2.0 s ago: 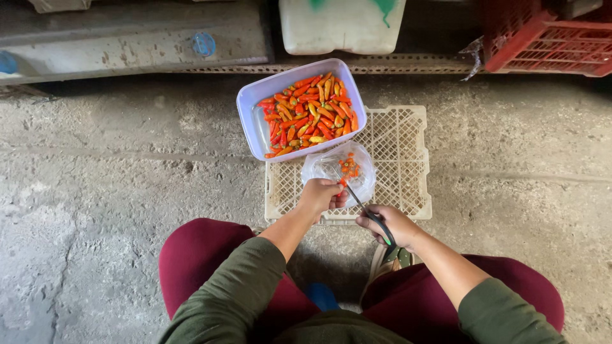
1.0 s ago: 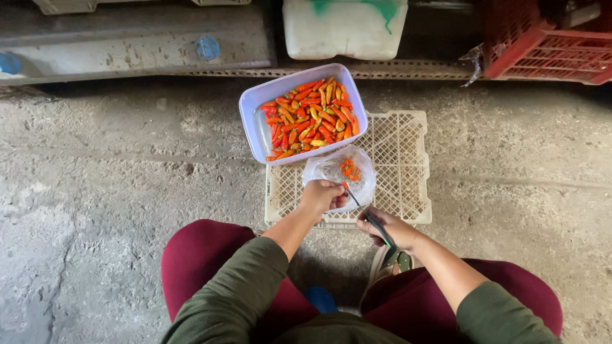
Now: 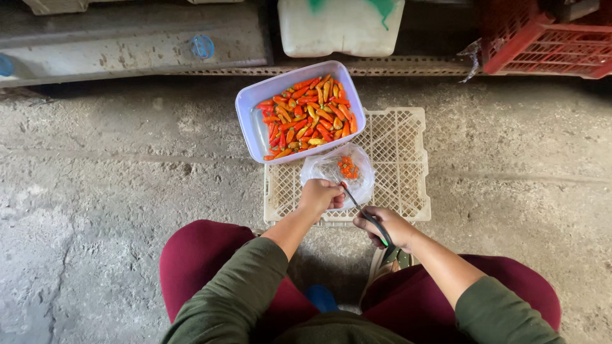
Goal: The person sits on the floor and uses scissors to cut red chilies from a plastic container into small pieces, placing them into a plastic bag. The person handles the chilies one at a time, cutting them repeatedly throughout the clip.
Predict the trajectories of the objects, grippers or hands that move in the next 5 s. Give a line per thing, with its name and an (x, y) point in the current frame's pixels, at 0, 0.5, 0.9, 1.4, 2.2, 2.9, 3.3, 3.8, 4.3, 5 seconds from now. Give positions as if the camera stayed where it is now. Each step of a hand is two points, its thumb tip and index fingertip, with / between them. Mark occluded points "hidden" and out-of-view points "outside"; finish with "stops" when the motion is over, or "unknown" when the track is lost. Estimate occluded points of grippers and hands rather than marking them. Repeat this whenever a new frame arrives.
black and green scissors: (364, 212) (365, 213) (364, 212) (365, 214) (365, 211) (378, 207) (377, 199) (372, 207) (369, 206) (368, 210)
few red chilies: hidden hidden hidden hidden hidden hidden (312, 118) (340, 174) (342, 179) (343, 181)
left hand: (341, 187)/(341, 191) (342, 189)/(340, 192) (338, 187)/(337, 188) (339, 186)/(337, 187) (338, 175)/(335, 178) (320, 127)/(323, 124) (318, 123)/(313, 123) (339, 180)/(340, 181) (342, 184)/(342, 184) (341, 186)/(341, 188)
right hand: (353, 219)/(358, 226) (353, 218)/(357, 224) (353, 219)/(357, 225) (352, 221)/(358, 226) (355, 219)/(362, 225) (365, 208)/(369, 213) (364, 206)/(365, 206) (361, 213)/(361, 216) (359, 213)/(363, 220) (358, 218)/(362, 223)

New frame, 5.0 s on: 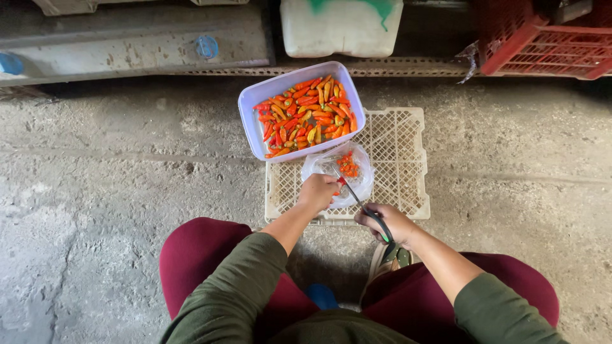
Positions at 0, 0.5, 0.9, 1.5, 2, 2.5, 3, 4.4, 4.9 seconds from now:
black and green scissors: (365, 209) (366, 210) (364, 209) (363, 210) (364, 210) (364, 210) (363, 209) (378, 215) (370, 204)
left hand: (339, 186)/(339, 188) (340, 185)/(339, 190) (341, 186)/(342, 187) (340, 186)/(339, 189) (340, 186)/(336, 191) (336, 183)/(333, 189) (337, 180)/(332, 185) (320, 175)/(323, 176) (339, 183)/(341, 177)
right hand: (355, 217)/(359, 222) (355, 215)/(357, 220) (353, 213)/(356, 219) (353, 214)/(356, 220) (353, 214)/(354, 218) (354, 215)/(355, 218) (355, 215)/(355, 220) (365, 224)/(375, 226) (362, 210)/(363, 212)

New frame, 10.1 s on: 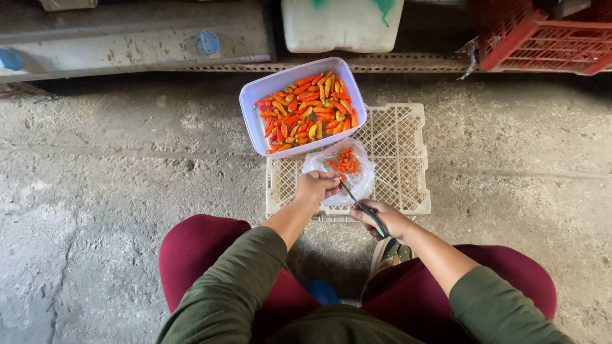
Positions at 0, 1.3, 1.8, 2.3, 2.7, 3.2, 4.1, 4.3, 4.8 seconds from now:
black and green scissors: (361, 205) (364, 206) (373, 205) (372, 204) (373, 203) (371, 195) (367, 203) stops
handful of red chilies: hidden hidden hidden hidden (291, 110) (321, 167) (333, 182) stops
left hand: (336, 181)/(334, 179) (337, 178)/(334, 176) (295, 127)/(300, 120) (303, 130)/(300, 118) (301, 116)/(293, 109) (331, 164)/(330, 160) (336, 183)/(336, 177) stops
right hand: (351, 212)/(353, 216) (351, 214)/(359, 219) (356, 211)/(367, 213) (359, 213)/(368, 210) (359, 209)/(366, 207) (362, 203)/(360, 205) (359, 211)/(357, 211) stops

